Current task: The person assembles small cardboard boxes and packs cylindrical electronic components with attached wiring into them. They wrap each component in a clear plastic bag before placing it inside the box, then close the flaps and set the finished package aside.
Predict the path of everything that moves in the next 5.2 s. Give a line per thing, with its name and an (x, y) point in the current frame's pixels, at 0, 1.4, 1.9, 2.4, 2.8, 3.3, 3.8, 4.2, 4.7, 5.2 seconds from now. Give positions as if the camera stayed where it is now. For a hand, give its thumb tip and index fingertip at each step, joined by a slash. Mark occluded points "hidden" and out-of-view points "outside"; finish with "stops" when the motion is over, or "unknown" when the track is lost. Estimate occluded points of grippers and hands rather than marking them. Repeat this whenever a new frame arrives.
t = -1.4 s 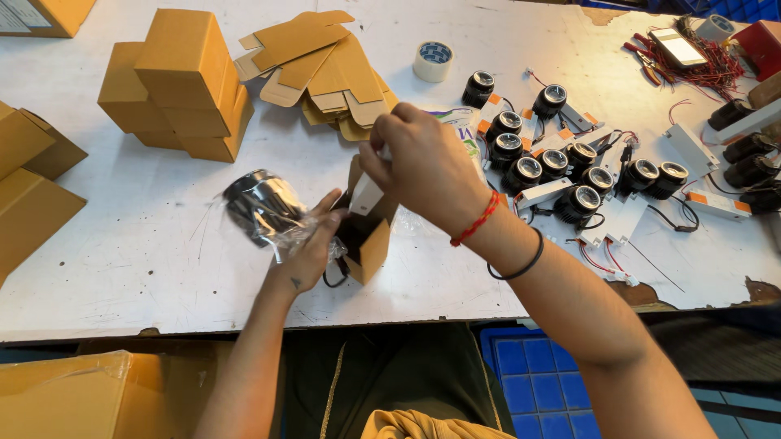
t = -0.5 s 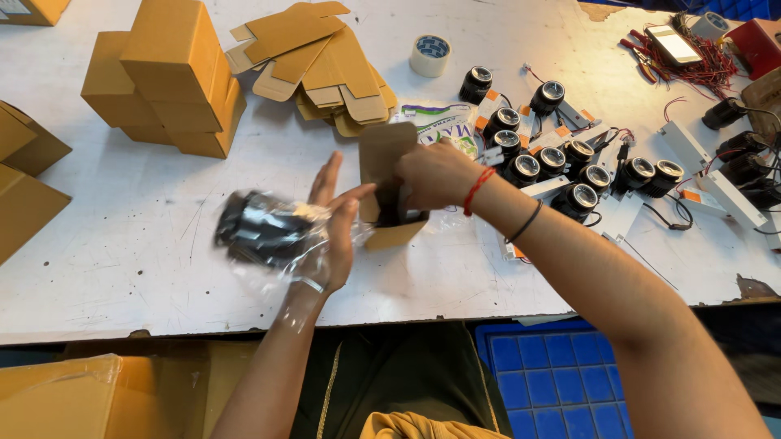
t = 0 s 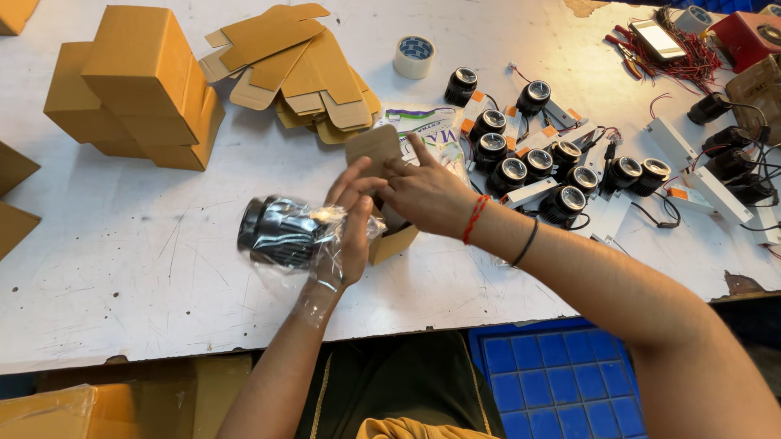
small brown cardboard box: (386, 217) (440, 228) (425, 242) (426, 246) (430, 248) (437, 245) (434, 248) (426, 251) (431, 249) (438, 249)
black cylindrical lamp in clear bag: (283, 233) (391, 267) (438, 204) (429, 194) (417, 213) (421, 220) (426, 224) (427, 221) (430, 219) (431, 236)
left hand: (363, 201)/(382, 189) (441, 215)/(430, 221) (434, 248)/(423, 209) (414, 239)/(401, 206) (408, 243)/(389, 189) (434, 261)/(399, 186) (437, 256)/(429, 199) (433, 258)/(422, 197) (441, 252)/(417, 207) (432, 265)/(434, 235)
right hand: (405, 200)/(390, 190) (452, 269)/(438, 178) (428, 245)/(447, 170) (420, 215)/(436, 176) (417, 247)/(434, 186) (425, 244)/(450, 217) (447, 263)/(447, 219) (443, 251)/(452, 215) (460, 243)/(464, 217) (461, 253)/(459, 233)

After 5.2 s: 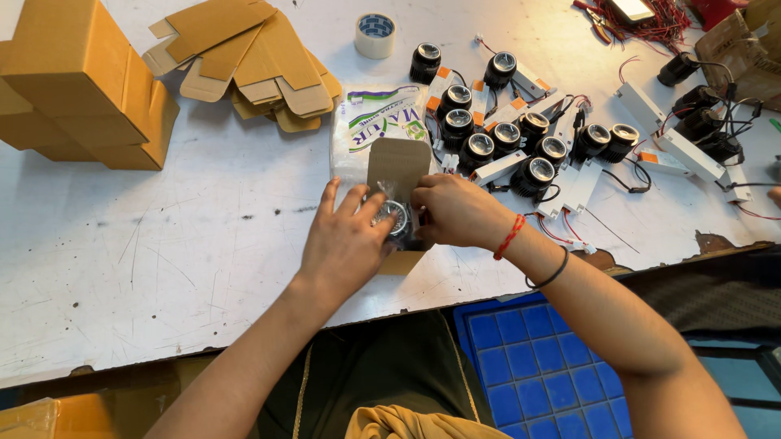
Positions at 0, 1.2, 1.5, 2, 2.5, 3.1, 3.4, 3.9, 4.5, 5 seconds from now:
small brown cardboard box: (398, 232) (390, 227) (393, 230) (399, 229) (405, 238) (403, 244) (405, 255) (408, 260) stops
black cylindrical lamp in clear bag: (390, 219) (385, 229) (386, 235) (387, 231) hidden hidden hidden hidden hidden hidden
left hand: (392, 248)/(392, 218) (400, 258)/(362, 194) (400, 259)/(365, 202) (360, 224)/(357, 191) (387, 231)/(394, 210) (397, 280)/(399, 223) (411, 279)/(401, 224) (406, 283)/(406, 236) (396, 278)/(398, 240) (416, 296)/(369, 237)
right hand: (420, 234)/(418, 214) (399, 236)/(399, 234) (404, 249)/(399, 248) (455, 185)/(435, 177) (416, 218)/(418, 212) (419, 275)/(418, 244) (420, 270)/(416, 243) (421, 285)/(414, 265) (504, 243)/(445, 223) (473, 215)/(448, 200)

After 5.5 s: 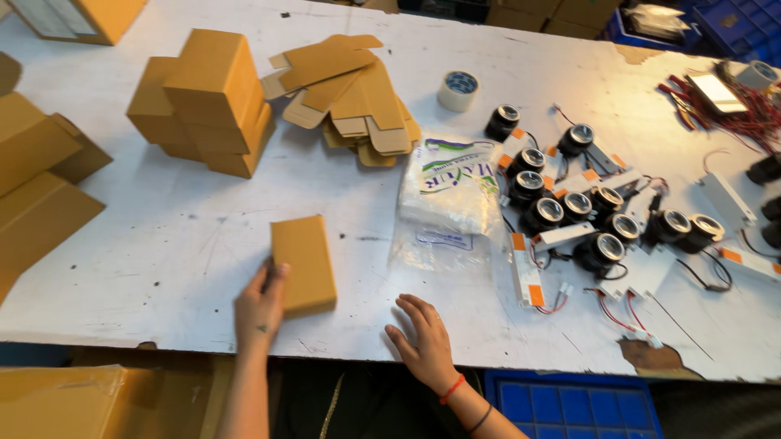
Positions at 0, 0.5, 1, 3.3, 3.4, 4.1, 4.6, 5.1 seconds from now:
small brown cardboard box: (303, 265) (295, 153) (277, 134) hidden hidden (295, 140) stops
left hand: (296, 269)/(281, 256) (314, 186)/(299, 159) (293, 152)/(271, 133) unknown
right hand: (391, 328)/(400, 302) (387, 335)/(392, 329) (385, 336)/(390, 333) (450, 208)/(445, 193) (449, 204)/(442, 188) (450, 309)/(460, 282) (412, 321)/(453, 285) (439, 317)/(470, 291)

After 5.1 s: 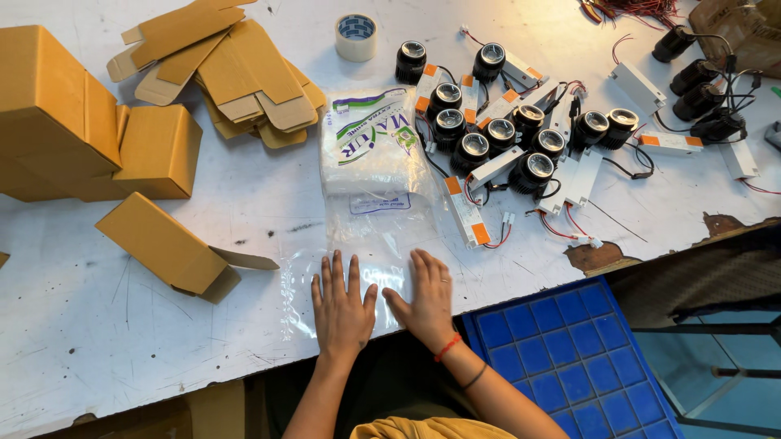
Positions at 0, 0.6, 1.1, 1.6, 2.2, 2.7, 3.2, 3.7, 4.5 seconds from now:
clear plastic bag: (342, 293) (335, 301) (338, 293) (335, 292) (325, 297) (343, 298) (343, 294) (350, 288) (313, 277)
black cylindrical lamp with cable: (532, 172) (532, 172) (532, 172) (532, 172) (532, 172) (532, 172) (532, 172) (532, 172) (526, 200)
left hand: (374, 286)/(352, 257) (369, 290)/(358, 264) (372, 282)/(361, 254) (379, 284)/(364, 263) (380, 289)/(370, 299) (350, 288)/(345, 273) (368, 295)/(368, 284) (374, 304)/(372, 287) (344, 291)/(347, 284)
right hand: (387, 290)/(411, 255) (375, 282)/(390, 257) (393, 286)/(386, 267) (387, 285)/(382, 280) (374, 298)/(381, 294) (368, 279)/(379, 272) (369, 297)/(352, 285) (377, 292)/(342, 277) (507, 204)/(539, 192)

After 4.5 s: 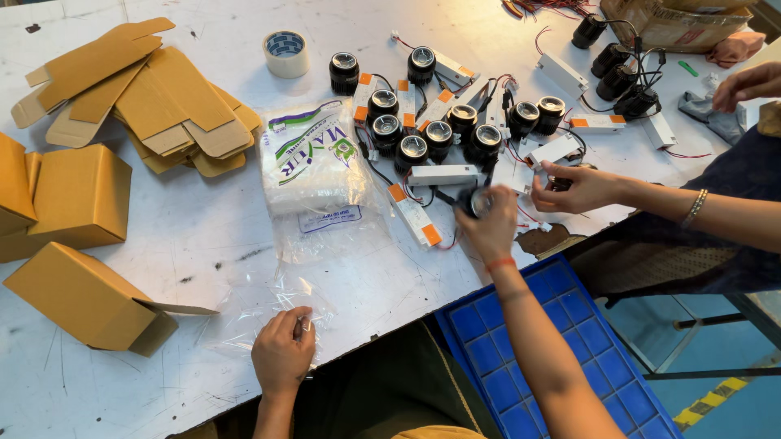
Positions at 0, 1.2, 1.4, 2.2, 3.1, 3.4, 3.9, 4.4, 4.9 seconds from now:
clear plastic bag: (271, 311) (275, 311) (276, 309) (253, 315) (267, 328) (286, 297) (325, 319) (321, 357) (261, 394)
black cylindrical lamp with cable: (476, 202) outside outside hidden (344, 361) (320, 352) (301, 343) (279, 362) (227, 390)
white driver module with wires: hidden hidden hidden (495, 389) hidden hidden hidden hidden (350, 355)
left hand: (306, 320)/(308, 313) (307, 316)/(309, 308) (306, 315)/(309, 309) (307, 299)/(305, 289) (321, 331)/(315, 313) (346, 363)/(347, 335) (388, 381)/(389, 363) (311, 353)/(306, 323) (287, 381)/(268, 364)
right hand: (458, 209)/(486, 194) outside outside (660, 274)/(554, 227) (336, 372)/(332, 309) (332, 358)/(321, 299) (328, 317)/(311, 278) (308, 344)/(304, 304) (368, 381)/(363, 350)

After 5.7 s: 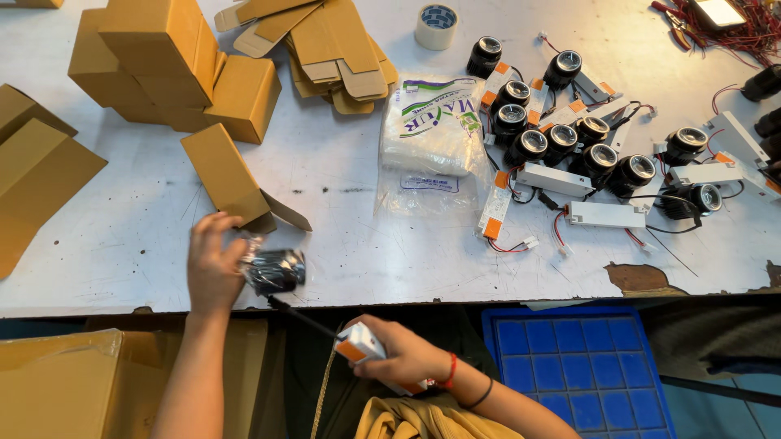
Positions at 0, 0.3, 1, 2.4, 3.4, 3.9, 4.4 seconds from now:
small brown cardboard box: (227, 177) (223, 166) hidden (373, 232) (373, 232) (373, 232) (402, 241)
clear plastic bag: (269, 268) (271, 237) hidden (301, 182) (377, 163) (402, 169) (406, 182)
black cylindrical lamp with cable: (276, 271) (276, 238) hidden (311, 183) (386, 162) (409, 167) (410, 181)
white driver module with wires: (372, 354) (353, 347) (439, 297) (535, 194) hidden hidden hidden
left hand: (247, 242)/(237, 249) (242, 215)/(242, 221) unknown
right hand: (357, 373)/(346, 339) (348, 371)/(336, 325) (460, 330)/(449, 283) (558, 217)/(570, 173) (363, 201)/(359, 180) (399, 220)/(395, 205) (419, 220)/(412, 198)

